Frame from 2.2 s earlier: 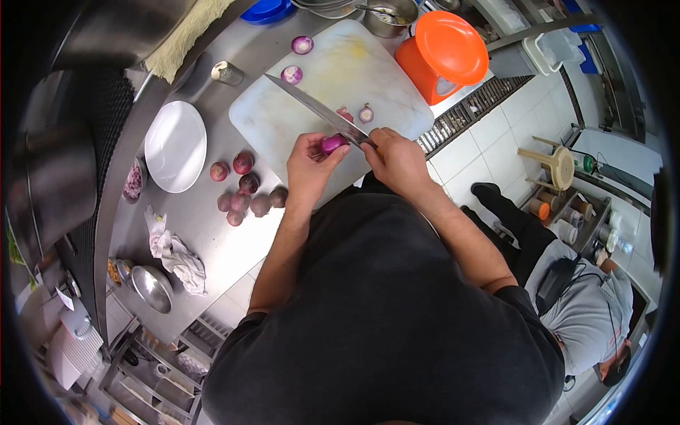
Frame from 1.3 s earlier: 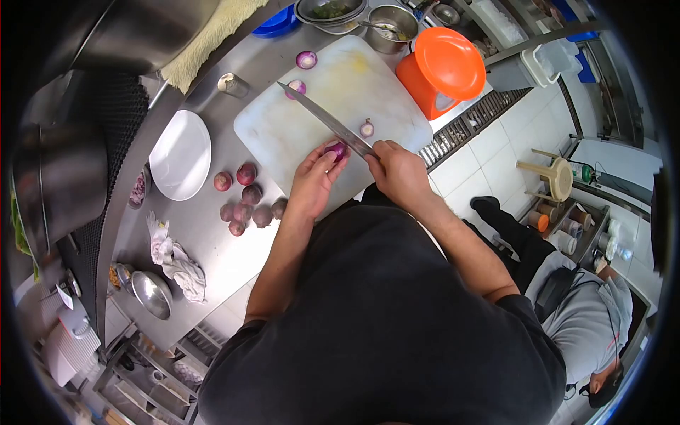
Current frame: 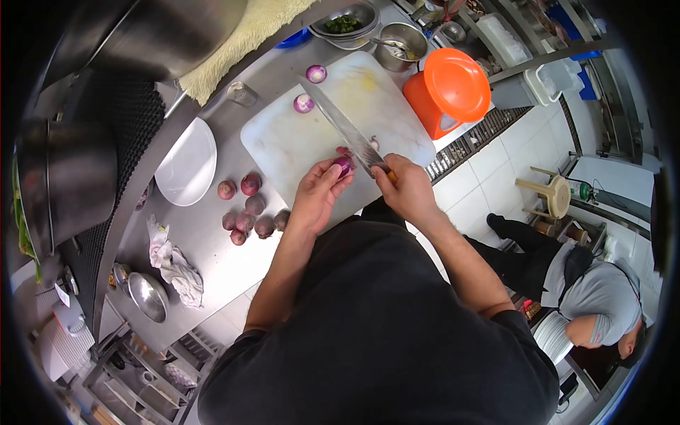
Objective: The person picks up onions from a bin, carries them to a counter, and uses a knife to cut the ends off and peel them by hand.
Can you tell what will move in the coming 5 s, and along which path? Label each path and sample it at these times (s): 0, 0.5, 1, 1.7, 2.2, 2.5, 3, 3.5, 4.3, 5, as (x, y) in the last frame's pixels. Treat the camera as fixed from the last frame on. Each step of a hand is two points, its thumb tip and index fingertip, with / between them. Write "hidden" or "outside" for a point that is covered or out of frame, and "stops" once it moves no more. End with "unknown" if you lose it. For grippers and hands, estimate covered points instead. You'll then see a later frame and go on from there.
large knife with yellow handle: (356, 141) (359, 141) (351, 139) (355, 136) (337, 148) (346, 145) (352, 148) stops
left hand: (333, 166)/(340, 163) (333, 167)/(340, 165) (327, 170)/(338, 157) (332, 172)/(332, 147) (341, 176)/(330, 149) (343, 176)/(332, 148) (329, 172)/(329, 148) (332, 171)/(336, 152) (330, 170)/(343, 158) (339, 179)/(345, 157)

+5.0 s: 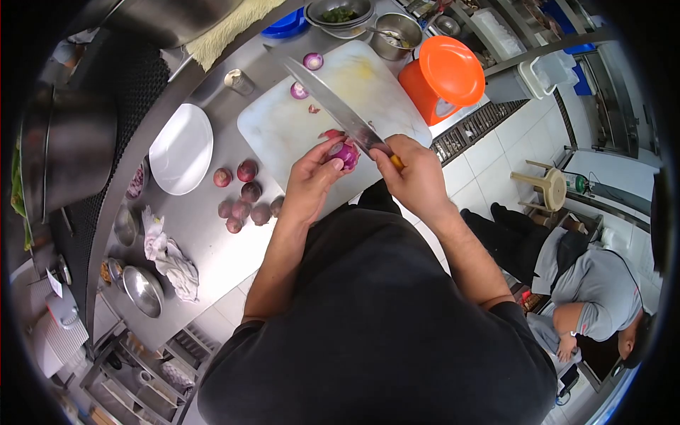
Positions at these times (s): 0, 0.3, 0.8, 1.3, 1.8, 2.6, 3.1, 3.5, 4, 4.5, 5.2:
large knife with yellow handle: (351, 121) (348, 120) (356, 112) (356, 114) (346, 123) (354, 122) (363, 113) (371, 115) (374, 125) (387, 121) (377, 159)
red onion: (343, 156) (343, 155) (342, 157) (340, 156) (338, 149) (339, 152) (340, 154) (328, 153) (290, 153) (284, 158) (284, 158)
bunch of onion skins and scraps: (336, 134) (336, 134) (336, 134) (336, 134) (336, 134) (336, 134) (336, 134) (336, 134) (336, 134) (336, 134) (375, 136)
left hand: (337, 158)/(343, 138) (335, 158)/(342, 138) (329, 158)/(347, 141) (322, 150)/(347, 145) (326, 147)/(339, 136) (330, 154)/(340, 135) (328, 159)/(346, 138) (310, 154)/(339, 136) (298, 158)/(282, 140) (332, 152)/(314, 128) (381, 142)/(357, 109)
right hand: (374, 156)/(382, 149) (368, 154)/(383, 155) (366, 154)/(387, 155) (367, 155)/(390, 158) (365, 157)/(384, 158) (358, 159)/(381, 153) (364, 148)/(390, 155) (373, 149)/(399, 156) (368, 150)/(393, 158) (387, 141)/(403, 155) (387, 181)/(391, 190)

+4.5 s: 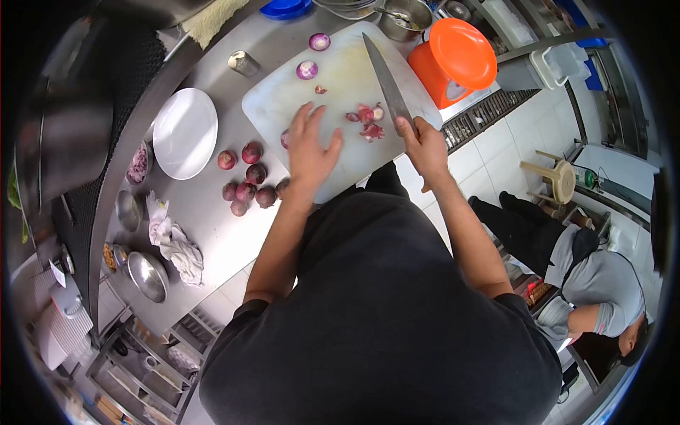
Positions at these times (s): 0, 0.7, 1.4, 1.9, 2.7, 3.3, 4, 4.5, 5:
large knife with yellow handle: (396, 102) (385, 141) (386, 92) (435, 97) (399, 103) (405, 105) (398, 116) (362, 147) (361, 152)
red onion: (288, 139) (288, 139) (288, 139) (289, 137) (292, 133) (287, 87) stops
red onion: (252, 152) (252, 152) (252, 152) (252, 152) (252, 152) (281, 142) (319, 130) (311, 138) (307, 140)
bunch of onion skins and scraps: (368, 120) (382, 116) (395, 30) outside outside stops
left hand: (339, 133)/(320, 109) (390, 124)/(365, 89) (371, 30)/(379, 22) outside (301, 136)/(285, 121) (262, 143)/(243, 130) (329, 133)/(313, 117) (323, 144)/(304, 131) (320, 144)/(302, 138)
right hand: (396, 122)/(412, 138) (395, 164)/(400, 173) (384, 103)/(396, 109) (446, 124)/(449, 118) (420, 126)/(423, 116) (415, 129)/(421, 118) (414, 144)/(424, 137) (393, 166)/(402, 160) (395, 174)/(402, 165)

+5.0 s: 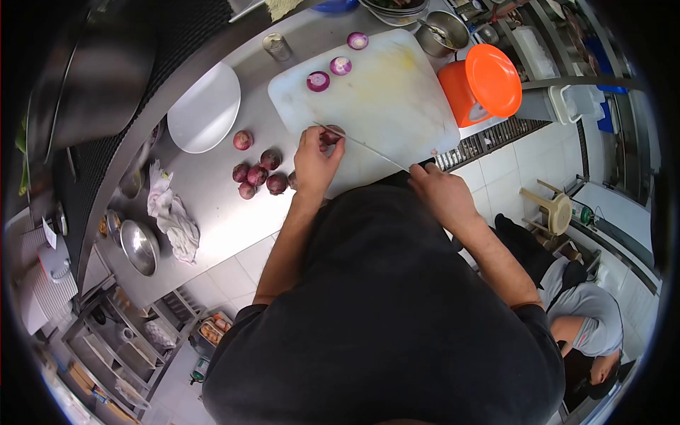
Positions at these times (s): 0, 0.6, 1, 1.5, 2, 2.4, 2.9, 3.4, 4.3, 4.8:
large knife with yellow handle: (382, 156) (367, 143) (357, 138) (356, 136) (387, 134) (381, 145) (381, 155) (379, 154) (344, 134) (352, 130)
onion end piece: hidden hidden (339, 124) (339, 124) (369, 118) (358, 136) (357, 149) stops
left hand: (342, 141)/(325, 132) (342, 140)/(327, 132) (341, 145)/(325, 132) (342, 143)/(322, 125) (347, 149)/(330, 130) (347, 147)/(335, 130) (343, 148)/(327, 134) (344, 145)/(326, 132) (347, 146)/(326, 131) (327, 143)/(323, 124)
right hand: (412, 183)/(420, 175) (397, 168)/(404, 162) (380, 159)/(385, 152) (381, 158)/(386, 151) (403, 158)/(411, 154) (405, 169)/(414, 165) (409, 176)/(417, 171) (408, 178)/(415, 171) (368, 151)/(372, 144) (373, 150)/(379, 144)

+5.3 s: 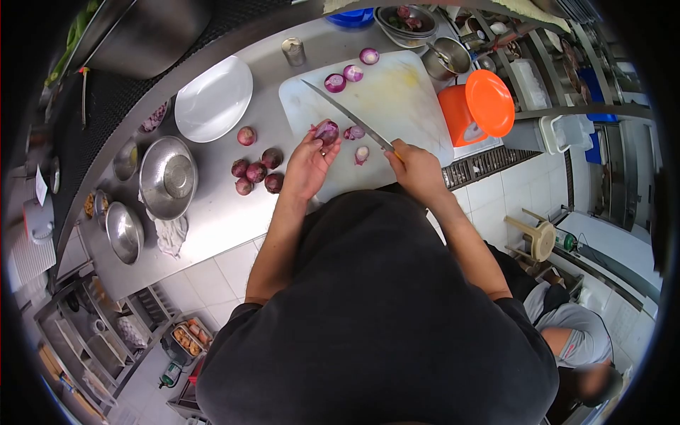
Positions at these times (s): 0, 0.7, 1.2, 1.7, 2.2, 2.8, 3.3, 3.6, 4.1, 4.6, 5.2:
large knife with yellow handle: (368, 130) (352, 119) (357, 120) (361, 121) (361, 121) (367, 115) (368, 114) (369, 113) (373, 109) stops
red onion: (326, 132) (337, 139) (348, 144) (353, 144) (354, 143) (350, 137) (352, 135) (354, 135) (361, 137) (364, 140) (363, 133)
left hand: (317, 142)/(327, 124) (320, 143)/(342, 131) (335, 149)/(350, 132) (341, 151)/(352, 130) (350, 152)/(355, 133) (332, 141)/(348, 130) (336, 139)/(355, 130) (337, 141)/(357, 131) (346, 142)/(362, 129) (350, 145)/(361, 132) (349, 139)/(360, 127)
right hand: (388, 155)/(396, 154) (366, 154)/(390, 151) (359, 157)/(392, 150) (364, 158)/(398, 150) (368, 151)/(399, 152) (372, 150)/(398, 156) (374, 148)/(397, 156) (374, 148)/(396, 154) (376, 144)/(399, 151) (374, 142)/(404, 150) (381, 143)/(401, 151)

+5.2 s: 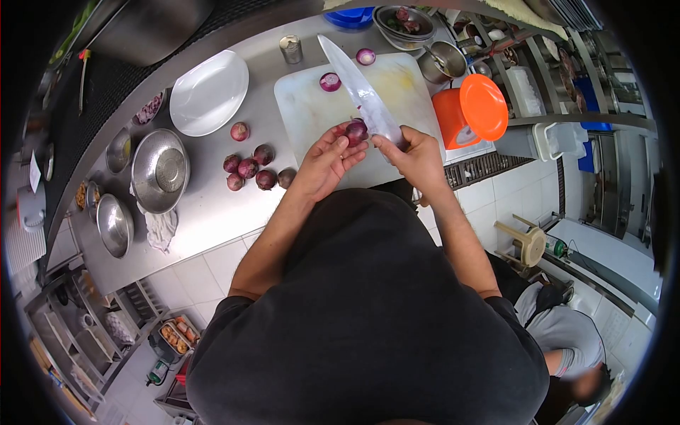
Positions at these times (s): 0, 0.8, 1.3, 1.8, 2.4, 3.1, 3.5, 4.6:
large knife with yellow handle: (372, 109) (363, 119) (364, 118) (363, 120) (364, 119) (366, 117) (358, 123) (364, 109)
red onion: (356, 132) (354, 137) (352, 136) (352, 140) (353, 144) (346, 134) (342, 135) (354, 136)
left hand: (342, 137)/(353, 125) (348, 141)/(352, 124) (353, 143)/(351, 123) (357, 149)/(354, 128) (356, 153)/(354, 134) (336, 139)/(346, 123) (334, 136)/(348, 127) (352, 149)/(352, 127)
right hand: (374, 142)/(394, 151) (370, 150)/(395, 153) (370, 149)/(392, 154) (370, 152)/(391, 154) (368, 151)/(387, 154) (373, 149)/(388, 152) (364, 153)/(390, 156) (365, 140)/(384, 143)

